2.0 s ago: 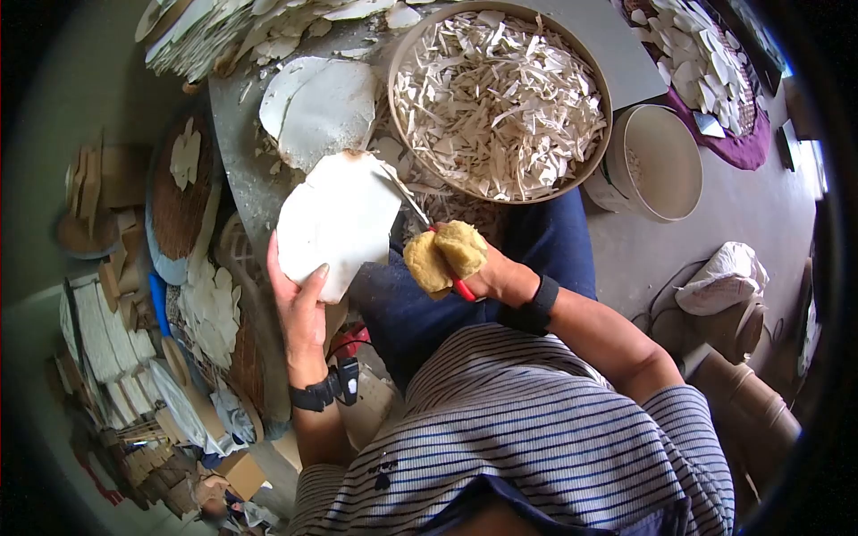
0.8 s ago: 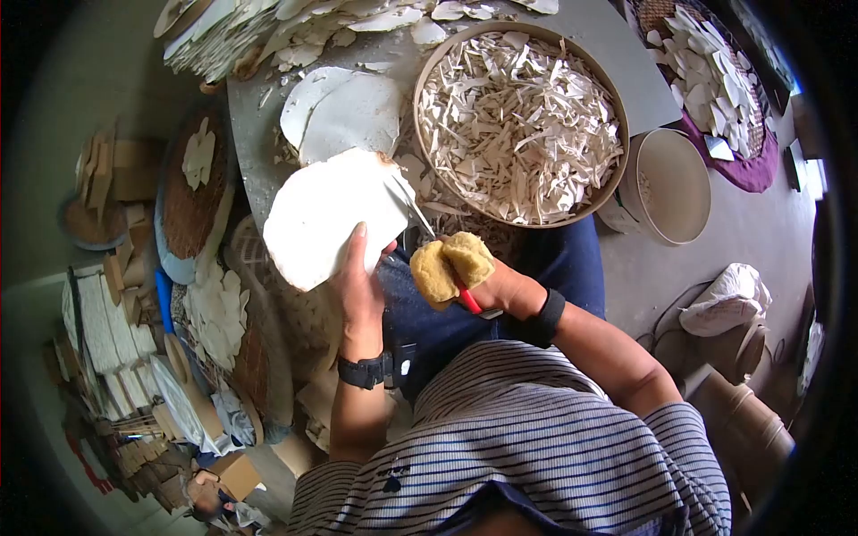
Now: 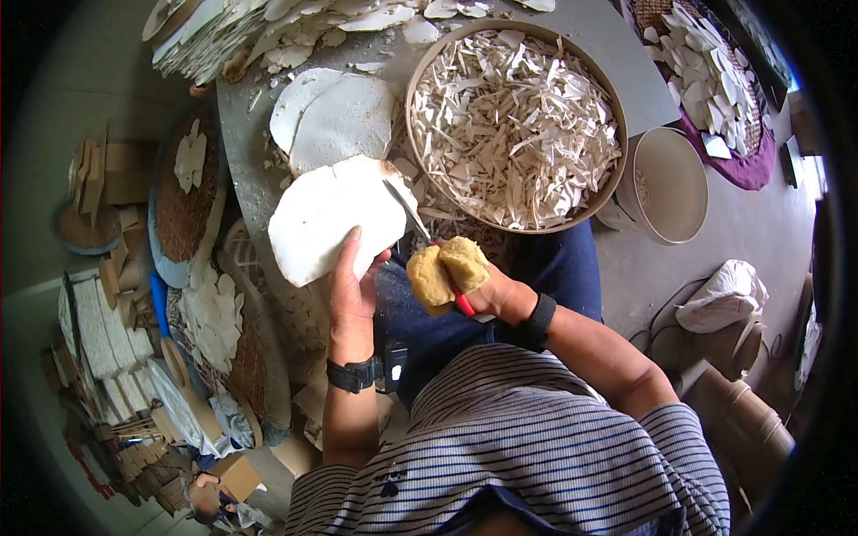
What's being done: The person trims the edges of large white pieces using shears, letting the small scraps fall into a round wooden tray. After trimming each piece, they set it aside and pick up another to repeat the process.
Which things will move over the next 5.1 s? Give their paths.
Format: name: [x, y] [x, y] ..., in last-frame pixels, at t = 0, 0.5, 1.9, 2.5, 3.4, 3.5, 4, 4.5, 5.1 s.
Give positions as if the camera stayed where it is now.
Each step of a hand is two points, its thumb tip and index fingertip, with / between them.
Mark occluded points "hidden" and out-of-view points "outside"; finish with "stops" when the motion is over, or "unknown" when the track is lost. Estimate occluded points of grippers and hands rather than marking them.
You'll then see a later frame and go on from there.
shears with yellow padded red handles: [434, 249] [422, 239] [426, 235] [430, 250] [463, 270] [467, 266] [463, 257] [458, 271] [452, 263]
large white slice: [337, 216] [321, 204] [335, 201] [279, 225] [308, 230] [331, 233] [386, 252] [367, 251] [369, 258]
left hand: [356, 233]/[362, 226] [339, 226]/[336, 214] [343, 226]/[341, 209] [295, 234]/[286, 208] [314, 268]/[304, 245] [328, 278]/[307, 247] [379, 298]/[343, 263] [367, 278]/[326, 256] [362, 288]/[327, 254]
right hand: [430, 289]/[419, 262] [415, 283]/[402, 267] [427, 270]/[411, 254] [441, 309]/[416, 271] [462, 318]/[450, 284] [462, 310]/[452, 288] [453, 297]/[442, 279] [448, 313]/[438, 291] [447, 304]/[437, 286]

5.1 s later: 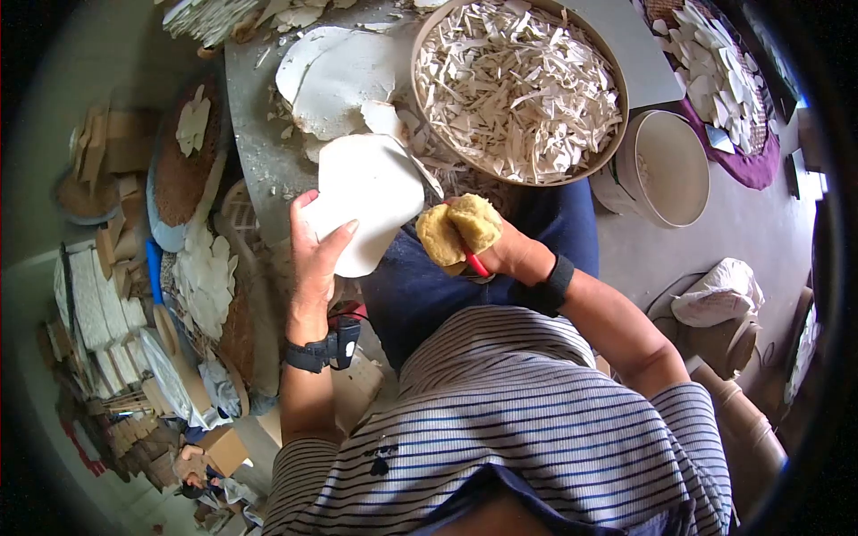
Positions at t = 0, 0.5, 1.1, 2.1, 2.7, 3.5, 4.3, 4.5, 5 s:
shears with yellow padded red handles: [449, 206] [452, 201] [449, 198] [454, 199] [454, 203] [434, 207] [410, 211] [393, 207] [390, 207]
large white slice: [365, 197] [372, 193] [360, 184] [371, 188] [368, 193] [358, 181] [308, 181] [313, 181] [321, 186]
left hand: [355, 225]/[323, 192] [345, 223]/[317, 190] [352, 213]/[306, 200] [351, 209]/[313, 187] [342, 211]/[308, 175] [339, 176]/[300, 149] [272, 178]/[272, 166] [291, 180]/[290, 175] [298, 184]/[301, 182]
right hand: [443, 248]/[432, 229] [446, 242]/[438, 222] [440, 238]/[434, 220] [441, 246]/[432, 221] [449, 242]/[429, 227] [436, 250]/[418, 226] [418, 248]/[399, 222] [400, 247]/[379, 226] [394, 251]/[377, 217]

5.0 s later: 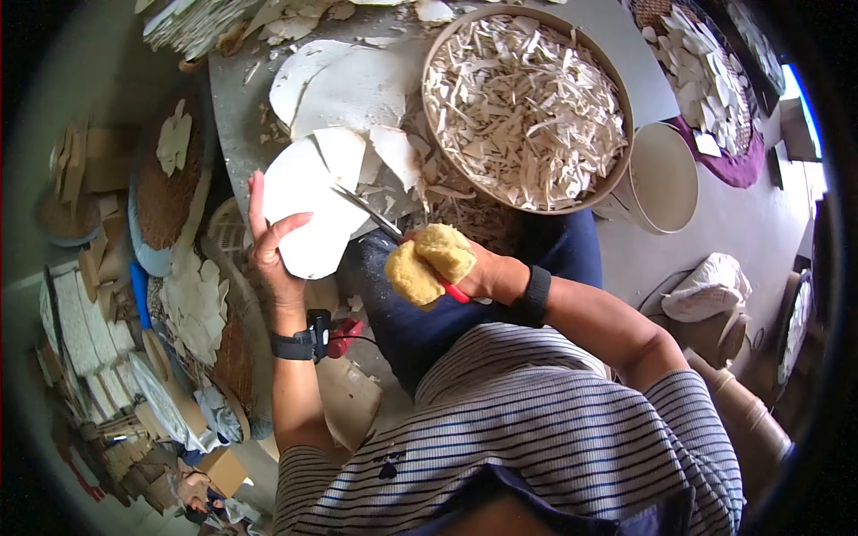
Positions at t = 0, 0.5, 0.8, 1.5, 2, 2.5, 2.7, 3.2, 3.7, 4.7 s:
shears with yellow padded red handles: [409, 243] [455, 230] [457, 262] [457, 296] [456, 302] [418, 282] [431, 270] [434, 246] [423, 230] [419, 295]
large white slice: [311, 205] [299, 205] [143, 188] [160, 199] stops
small triangular white piece: [343, 154] [338, 157] [338, 157] [338, 157] [288, 249] [335, 258] [360, 235] [367, 207] [371, 197] hidden
left hand: [310, 222]/[313, 220] [275, 231]/[260, 204] [146, 219]/[152, 210] [325, 175]/[314, 163] [283, 269]/[276, 256] [336, 283]/[303, 265] [363, 257]/[331, 235] [366, 214]/[351, 195] [368, 208]/[353, 188] [250, 229]/[240, 216]
right hand: [415, 288]/[396, 253] [458, 275]/[448, 241] [464, 308]/[450, 269] [464, 317]/[463, 315] [463, 329]/[459, 319] [425, 319]/[409, 306] [436, 306]/[420, 293] [436, 282]/[422, 258] [426, 269]/[409, 245] [436, 332]/[425, 308]

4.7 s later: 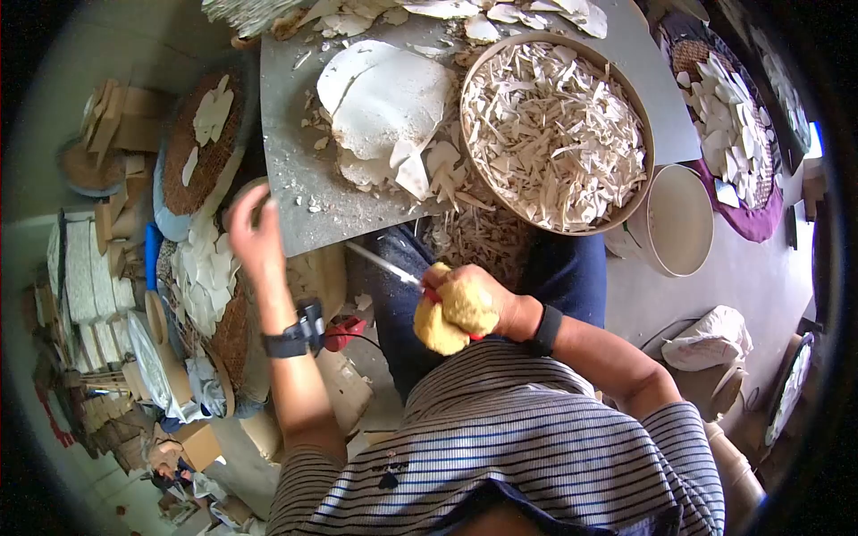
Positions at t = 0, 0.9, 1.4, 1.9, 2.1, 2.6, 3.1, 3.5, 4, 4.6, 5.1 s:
shears with yellow padded red handles: [429, 289] [451, 310] [467, 263] [457, 239] [442, 232] [435, 236] [435, 245] [443, 276] [452, 317] [465, 343] [471, 344]
elongated white piece with brown edge: [412, 173] [341, 161] [381, 190] [410, 197] [396, 186] [382, 197] [388, 211] [311, 231] hidden hidden hidden
small white fragment: hidden hidden hidden hidden hidden hidden hidden [365, 214] [377, 213] [428, 174] [425, 165]
left hand: [279, 201]/[272, 187] [324, 167]/[321, 155] [370, 210]/[357, 197] [390, 210]/[381, 190] [374, 193]/[371, 176] [370, 197]/[365, 183] [381, 205]/[380, 190] [309, 230]/[301, 212] [377, 212]/[362, 206] [429, 175]/[425, 160] [451, 177]/[443, 160]
right hand: [440, 327]/[433, 303] [453, 332]/[454, 316] [461, 298]/[454, 279] [448, 280]/[431, 261] [439, 270]/[423, 252] [430, 270]/[419, 254] [433, 282]/[421, 261] [448, 315]/[446, 296] [464, 355]/[459, 328] [472, 361]/[472, 341] [479, 361]/[484, 349]

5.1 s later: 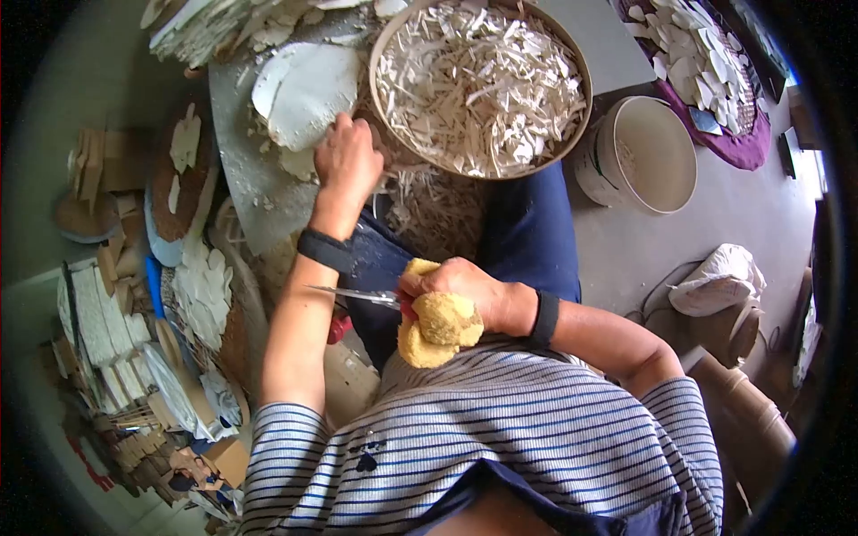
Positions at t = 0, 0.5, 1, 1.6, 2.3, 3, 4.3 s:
shears with yellow padded red handles: [406, 304] [401, 301] [404, 291] [422, 211] [418, 215] [409, 210] [406, 239]
small white fragment: [342, 143] [339, 136] [336, 129] [370, 184] [362, 171] [349, 163] [332, 214]
left hand: [370, 148]/[360, 134] [361, 148]/[349, 133] [333, 142]/[332, 138] [357, 188]/[352, 164] [351, 172]/[346, 156] [343, 168]/[333, 155] [321, 214]/[323, 200]
right hand: [416, 320]/[422, 308] [408, 321]/[413, 303] [412, 309]/[416, 293] [419, 248]/[406, 226] [412, 262]/[405, 237] [406, 247]/[397, 230] [413, 285]/[404, 262]

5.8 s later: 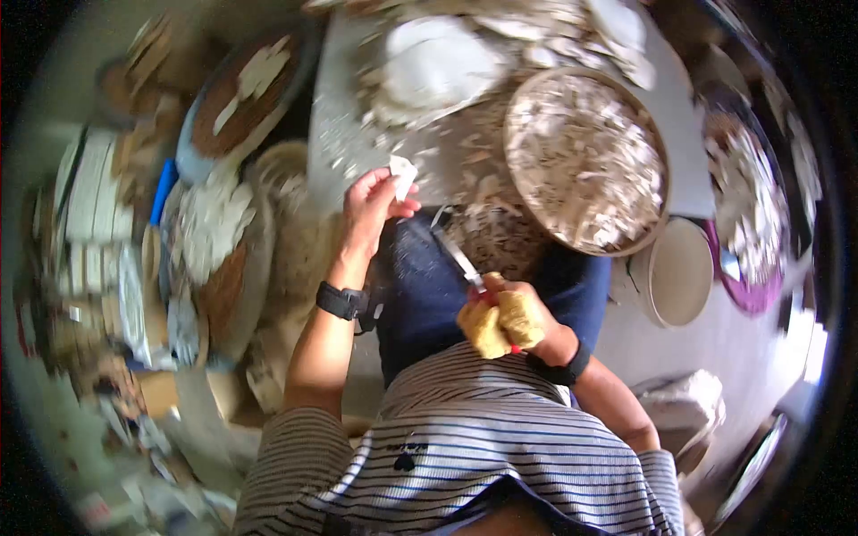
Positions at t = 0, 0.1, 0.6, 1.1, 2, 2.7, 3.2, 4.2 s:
shears with yellow padded red handles: [481, 291] [488, 288] [476, 291] [506, 299] [499, 298] [500, 301] [542, 301] [672, 292]
small white chip: [402, 176] [349, 238] hidden hidden hidden hidden hidden hidden
left hand: [399, 182]/[405, 178] [346, 242]/[349, 233] [285, 345]/[285, 337] [341, 120]/[345, 112] [356, 103]/[363, 98] [246, 334]/[251, 323] [367, 103]/[366, 89] [530, 188]/[530, 164]
right hand: [488, 301]/[482, 299] [490, 293]/[478, 293] [486, 296]/[469, 303] [499, 327]/[500, 316] [494, 329]/[495, 313] [494, 334]/[500, 318] [537, 307]/[537, 306] [664, 307]/[655, 298]

